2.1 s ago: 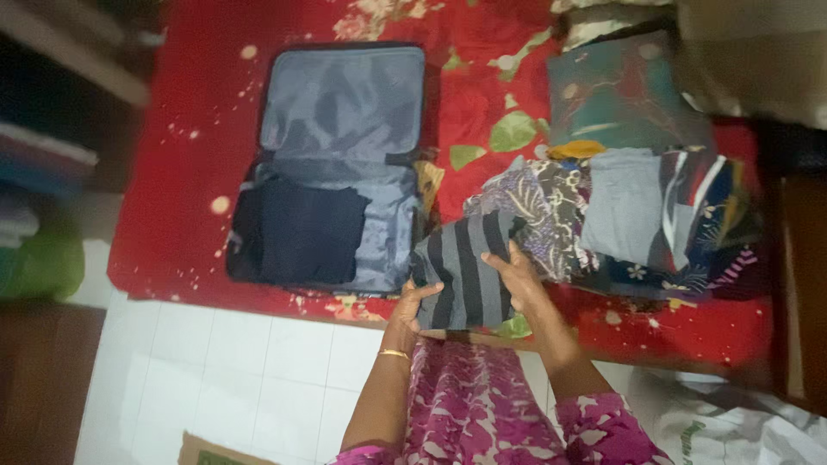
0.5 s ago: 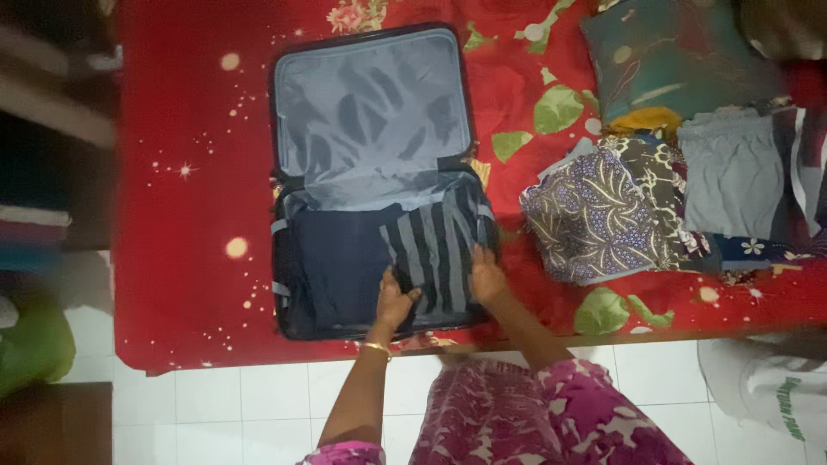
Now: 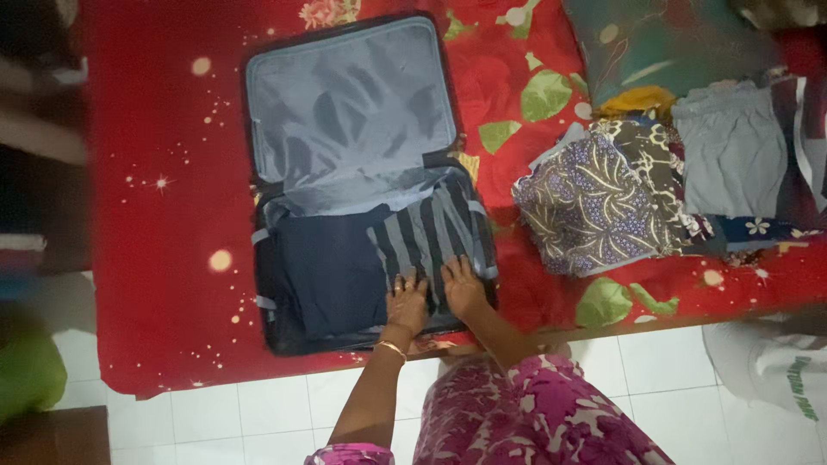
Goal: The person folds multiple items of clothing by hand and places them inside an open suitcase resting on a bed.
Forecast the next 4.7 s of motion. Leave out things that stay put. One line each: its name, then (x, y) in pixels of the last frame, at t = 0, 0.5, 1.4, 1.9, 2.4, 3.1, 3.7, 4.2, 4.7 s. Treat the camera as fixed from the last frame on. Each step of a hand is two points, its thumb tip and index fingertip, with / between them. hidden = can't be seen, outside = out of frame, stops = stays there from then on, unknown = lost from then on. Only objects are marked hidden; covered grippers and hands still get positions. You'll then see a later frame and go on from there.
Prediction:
gray and black striped garment: (425, 248) (423, 248) (415, 263) stops
purple and brown batik garment: (585, 207) (585, 207) (585, 207) (585, 207) (585, 207) (585, 207) (586, 193) (625, 181) (671, 187)
left hand: (421, 307)/(425, 278) (425, 307)/(419, 283) (481, 318)/(467, 291) (572, 336)/(560, 304) (635, 298)/(625, 267) (582, 278)/(573, 247) (592, 278)/(567, 244) (570, 256)/(562, 242) (654, 233)/(634, 218)
right hand: (450, 283)/(445, 264) (447, 284)/(444, 265) (508, 298)/(510, 264) (619, 321)/(629, 287) (667, 278)/(669, 244) (618, 268)/(592, 241) (607, 248)/(592, 236) (647, 213)/(634, 206) (718, 159)/(699, 156)

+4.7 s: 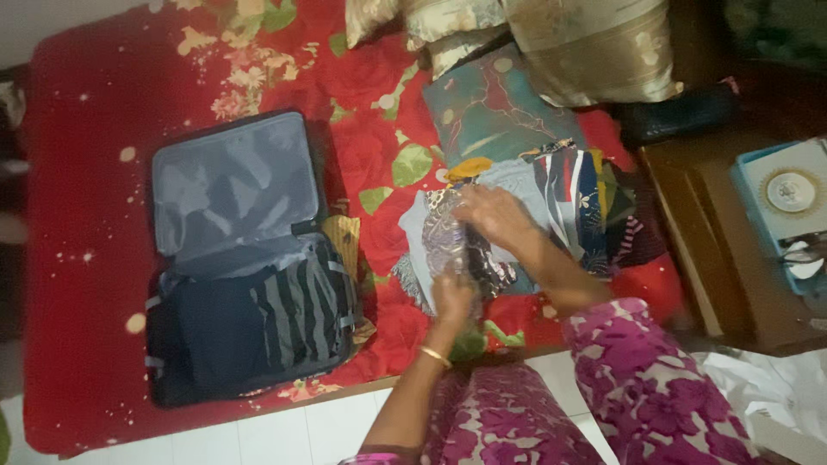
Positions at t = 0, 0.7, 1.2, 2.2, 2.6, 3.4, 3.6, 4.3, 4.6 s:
purple and brown batik garment: (446, 240) (508, 229) (488, 220) (491, 224) (489, 227) (504, 222) (507, 231) (468, 225) (426, 183)
left hand: (466, 273)/(453, 261) (510, 283)/(509, 275) (465, 268)/(452, 257) (461, 271)/(430, 260) (469, 269)/(439, 256) (544, 212)/(554, 189) (525, 213)/(529, 197) (415, 220)/(408, 211) (386, 211)/(384, 196)
right hand: (470, 219)/(460, 216) (528, 198)/(525, 194) (447, 236)/(428, 230) (460, 228)/(449, 226) (484, 226)/(470, 215) (544, 242)/(550, 225) (539, 246)/(550, 222) (492, 201)/(484, 198) (462, 158)/(454, 154)

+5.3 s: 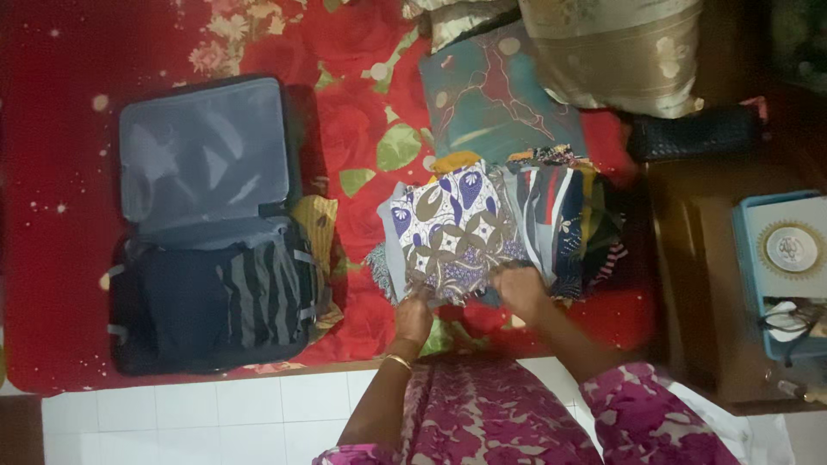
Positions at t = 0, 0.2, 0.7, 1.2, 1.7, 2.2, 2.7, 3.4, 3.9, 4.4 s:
purple and brown batik garment: (452, 235) (453, 237) (457, 229) (451, 232) (455, 221) (448, 226) (440, 223) (457, 255) (470, 247) (471, 253)
left hand: (422, 305)/(430, 290) (423, 298)/(422, 285) (429, 213)/(424, 194) (425, 202)/(418, 188) (423, 212)/(420, 193) (427, 232)/(423, 216) (420, 291)/(422, 277) (452, 354)/(452, 340) (493, 346)/(491, 344) (504, 361)/(503, 347)
right hand: (502, 284)/(493, 279) (492, 261)/(493, 260) (456, 180)/(454, 167) (440, 182)/(436, 169) (446, 207)/(436, 201) (453, 210)/(441, 199) (457, 272)/(439, 257) (493, 347)/(484, 323) (503, 317)/(505, 308) (505, 312)/(510, 291)

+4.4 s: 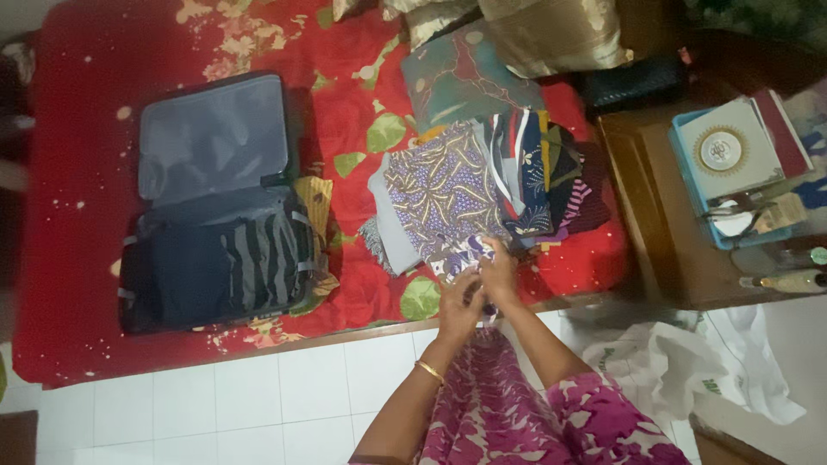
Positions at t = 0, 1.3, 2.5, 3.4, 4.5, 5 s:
purple and brown batik garment: (446, 200) (404, 155) (450, 181) (450, 176) stops
left hand: (479, 291)/(478, 280) (357, 172)/(354, 163) (469, 151)/(464, 134) (461, 136)/(454, 116) (439, 207)/(434, 189) (457, 197)/(438, 173)
right hand: (482, 258)/(485, 239) (461, 136)/(453, 119) (495, 143)/(495, 134) (504, 112)/(502, 114) (476, 172)/(477, 149) (474, 182)/(465, 152)

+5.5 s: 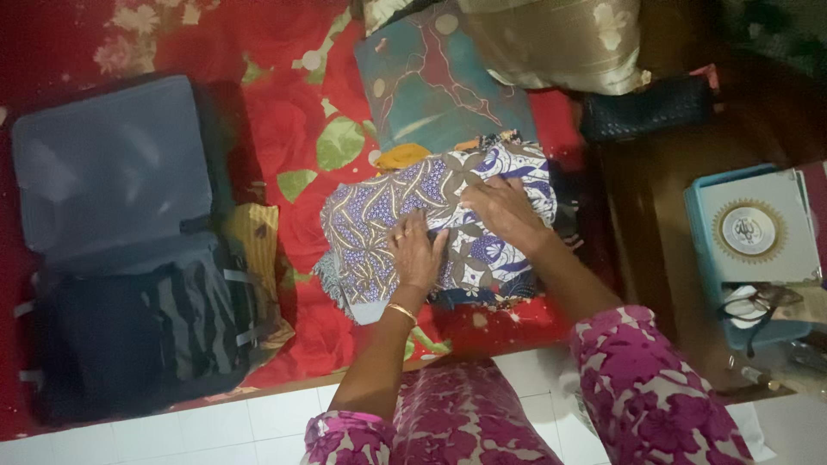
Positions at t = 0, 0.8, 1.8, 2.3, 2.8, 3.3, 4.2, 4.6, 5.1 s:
purple and brown batik garment: (439, 223) (439, 226) (446, 227) (440, 222) (442, 224) (441, 225) (470, 219) (482, 222) (489, 224)
left hand: (447, 232)/(419, 208) (393, 235)/(389, 220) (368, 284)/(365, 268) (405, 212)/(396, 194) (380, 211)/(368, 198) (363, 202)/(354, 193) (519, 206)/(514, 182) (560, 202)/(579, 172) (554, 204)/(574, 189)
right hand: (471, 206)/(464, 202) (499, 209)/(485, 191) (499, 222)/(506, 210) (451, 184)/(443, 169) (433, 179)/(432, 168) (448, 168)/(432, 155) (541, 193)/(570, 165) (558, 217)/(597, 193) (566, 221)/(578, 211)

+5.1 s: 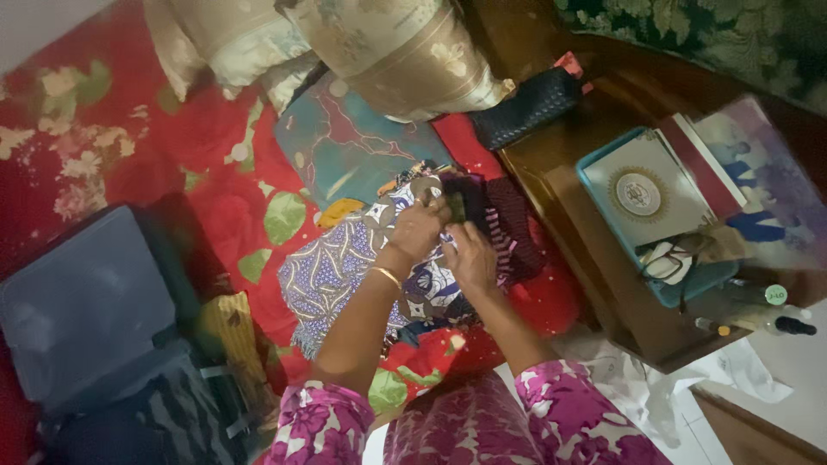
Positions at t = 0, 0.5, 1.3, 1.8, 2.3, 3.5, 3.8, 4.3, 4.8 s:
purple and brown batik garment: (381, 265) (382, 274) (369, 288) (362, 285) (332, 309) (322, 298) (301, 298) (304, 295) (296, 319)
left hand: (438, 227)/(449, 210) (436, 232)/(444, 214) (426, 248)/(428, 229) (413, 242)/(422, 224) (372, 263)/(380, 240) (285, 333)/(285, 309) (322, 292)/(317, 268) (332, 286)/(338, 272) (262, 320)/(258, 309)
right hand: (445, 242)/(451, 230) (443, 238)/(454, 230) (435, 252)/(445, 241) (439, 263)/(441, 249) (378, 279)/(389, 269) (307, 325)/(311, 316) (333, 304)/(332, 289) (339, 317)/(343, 287) (316, 302)/(316, 297)

